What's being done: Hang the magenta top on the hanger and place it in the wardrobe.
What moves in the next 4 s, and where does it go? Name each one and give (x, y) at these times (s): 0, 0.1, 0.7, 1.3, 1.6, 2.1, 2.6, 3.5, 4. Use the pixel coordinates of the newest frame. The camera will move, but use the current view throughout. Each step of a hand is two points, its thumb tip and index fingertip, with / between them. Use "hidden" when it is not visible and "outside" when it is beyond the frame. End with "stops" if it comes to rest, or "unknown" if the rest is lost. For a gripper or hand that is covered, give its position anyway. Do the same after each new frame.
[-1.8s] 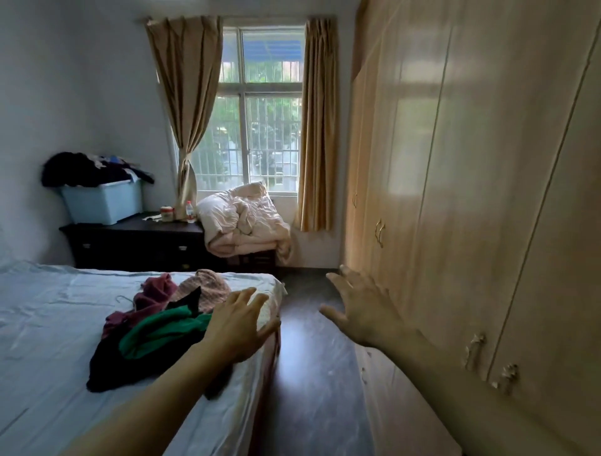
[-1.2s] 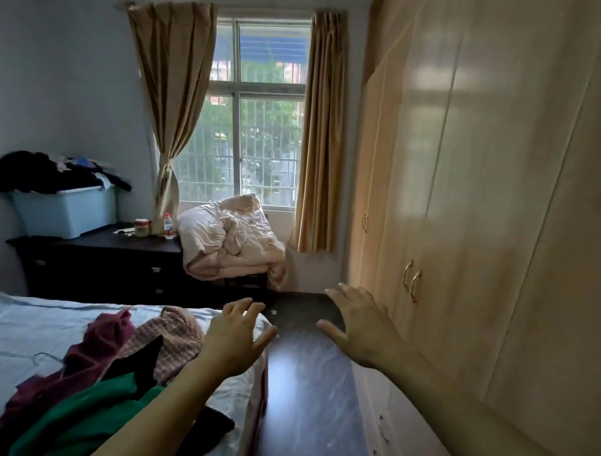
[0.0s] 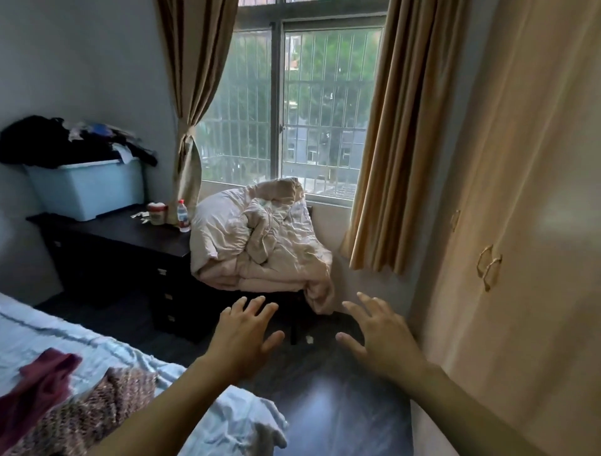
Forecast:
left hand: (282, 334)/(272, 312) (287, 309)/(278, 291) (280, 253)/(271, 245) (244, 235)/(231, 233) (200, 236)/(187, 236) (143, 254)/(124, 269) (99, 276)/(79, 288) outside outside
right hand: (337, 331)/(344, 298) (334, 308)/(340, 281) (310, 241)/(310, 229) (266, 223)/(259, 214) (226, 220)/(218, 213) (160, 233)/(145, 228) (102, 247)/(77, 249) outside outside

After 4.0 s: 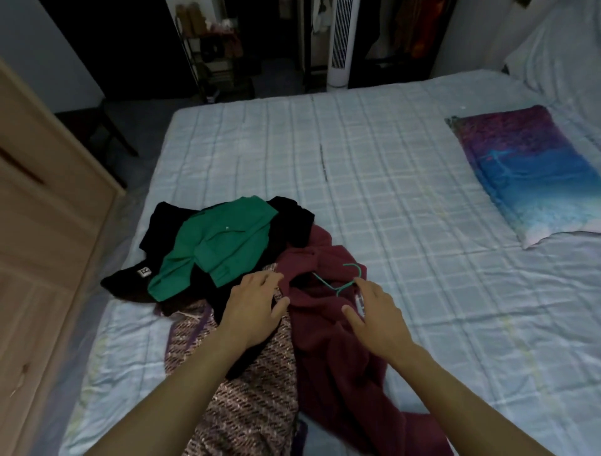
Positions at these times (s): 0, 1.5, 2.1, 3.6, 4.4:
magenta collared top: (333, 353) (324, 327) (371, 315) hidden hidden
teal hanger: (339, 285) (346, 295) (413, 239) hidden hidden
left hand: (288, 296)/(282, 272) (298, 288)/(307, 281) (345, 231)/(350, 222) unknown
right hand: (344, 306)/(357, 279) (340, 315)/(341, 311) (412, 266)/(418, 264) unknown

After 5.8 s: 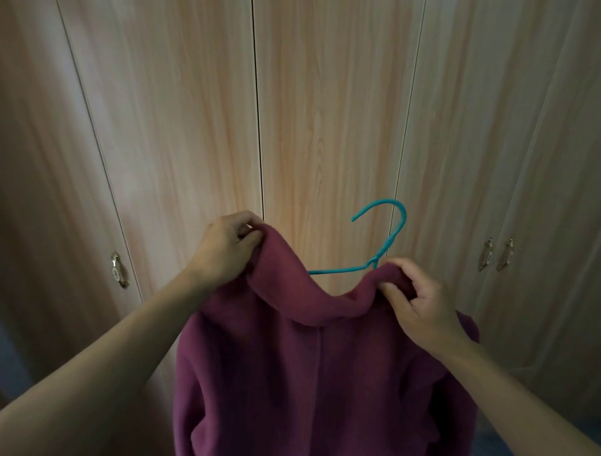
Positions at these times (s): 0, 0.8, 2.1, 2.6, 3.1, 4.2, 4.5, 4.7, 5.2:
magenta collared top: (324, 376) (312, 365) (269, 369) (215, 364) (241, 309) (193, 343) (231, 357) (257, 361) (316, 366)
teal hanger: (377, 256) (354, 246) (272, 250) (232, 269) (246, 262) (226, 288) (268, 296) (294, 300) (353, 308)
wooden wardrobe door: (329, 150) (329, 150) (329, 150) (329, 150) (325, 186) (342, 212) (377, 214) (389, 214) (434, 208)
left hand: (258, 232)/(268, 232) (274, 287)/(272, 271) (240, 294)/(238, 274) (192, 298)/(200, 287) (216, 280)/(220, 270) (189, 300)/(197, 291) (230, 307)/(239, 296) (255, 306)/(265, 296) (313, 311)/(321, 300)
right hand: (381, 279)/(376, 268) (358, 264)/(358, 257) (312, 277)/(315, 274) (263, 295)/(268, 286) (266, 254)/(273, 242) (272, 295)/(299, 284) (316, 311)/(331, 302) (340, 320)/(351, 309) (426, 346)/(440, 326)

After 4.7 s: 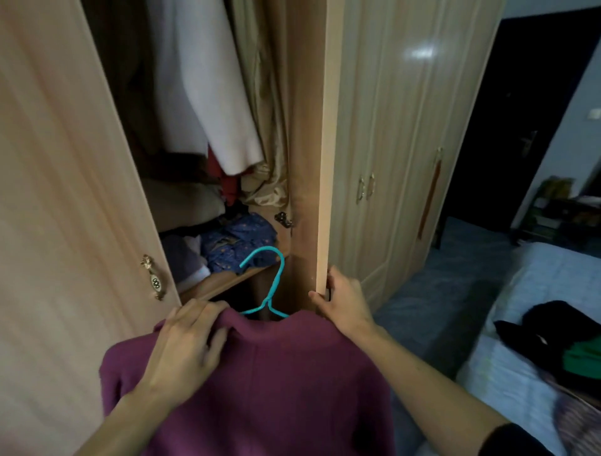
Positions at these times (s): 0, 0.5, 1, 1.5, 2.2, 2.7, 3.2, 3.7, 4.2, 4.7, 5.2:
magenta collared top: (263, 390) (324, 351) (351, 335) (343, 322) (267, 284) (248, 280) (283, 304) (281, 368) outside outside outside
teal hanger: (269, 296) (330, 275) (341, 257) (332, 238) (261, 209) (240, 208) (259, 223) (241, 254) (182, 297) (66, 379) outside
wooden wardrobe door: (315, 169) (348, 154) (358, 129) stops
wooden wardrobe door: (61, 226) (61, 226) (61, 226) (61, 226) outside outside outside outside outside hidden hidden
left hand: (225, 329)/(227, 310) (295, 298)/(293, 283) (315, 281)/(307, 269) (305, 268)/(300, 253) (195, 196)/(178, 194) (155, 202)/(146, 187) (159, 236)/(159, 202) (85, 325)/(106, 272) outside unknown
right hand: (311, 293)/(317, 277) (388, 278)/(394, 257) (391, 267)/(392, 246) (362, 261)/(361, 249) (297, 226)/(299, 217) (273, 226)/(277, 217) (297, 243)/(300, 228) (287, 270)/(289, 255) (252, 315)/(250, 295) (165, 395)/(170, 366) outside/(61, 434)

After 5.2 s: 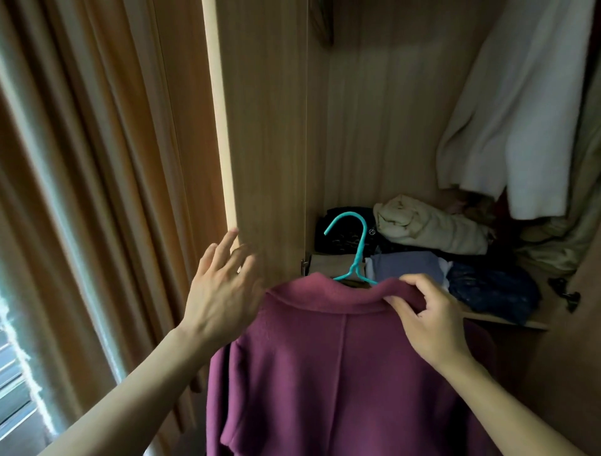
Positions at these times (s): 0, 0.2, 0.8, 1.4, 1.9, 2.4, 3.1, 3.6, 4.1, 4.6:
magenta collared top: (338, 376) (339, 367) (392, 338) (450, 255) (425, 230) (405, 266) (376, 256) (391, 196) (381, 133) (371, 94)
teal hanger: (356, 265) (356, 260) (410, 237) (467, 168) (458, 158) (410, 163) (378, 185) (387, 133) (368, 69) (359, 25)
wooden wardrobe door: (263, 160) (267, 143) stops
left hand: (257, 280)/(255, 261) (282, 282)/(276, 262) (351, 271)/(346, 256) (406, 197)/(400, 184) (503, 194)/(468, 206) (405, 228)/(408, 212) (352, 222)/(368, 208) (355, 167)/(371, 151) (338, 100)/(346, 82) (337, 51)/(345, 33)
right hand: (385, 297)/(394, 286) (387, 291)/(396, 281) (438, 268)/(449, 259) (479, 200)/(485, 191) (462, 193)/(468, 191) (402, 225)/(401, 191) (396, 211)/(392, 194) (407, 158)/(411, 150) (394, 99)/(398, 90) (380, 59)/(385, 50)

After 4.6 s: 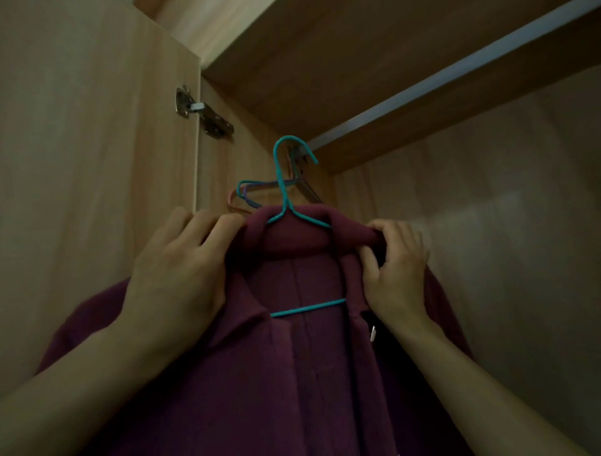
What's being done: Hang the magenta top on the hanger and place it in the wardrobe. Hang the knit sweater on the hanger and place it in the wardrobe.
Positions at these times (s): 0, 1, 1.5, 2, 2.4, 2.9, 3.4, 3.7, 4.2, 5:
magenta collared top: (282, 357) (316, 239) (312, 256) (299, 326) (299, 326) (299, 326) (299, 326) (299, 326) (299, 326) hidden
teal hanger: (286, 204) (312, 148) (306, 172) (308, 170) (308, 170) (308, 170) (308, 170) (308, 170) hidden hidden
left hand: (214, 258)/(234, 224) (295, 166)/(300, 149) (295, 208)/(292, 180) (299, 301)/(288, 261) (308, 351)/(303, 302) (336, 416)/(320, 353) outside unknown
right hand: (362, 245)/(365, 229) (348, 180)/(347, 167) (330, 215)/(334, 199) (333, 269)/(340, 254) (336, 323)/(332, 315) (398, 379)/(409, 355) unknown

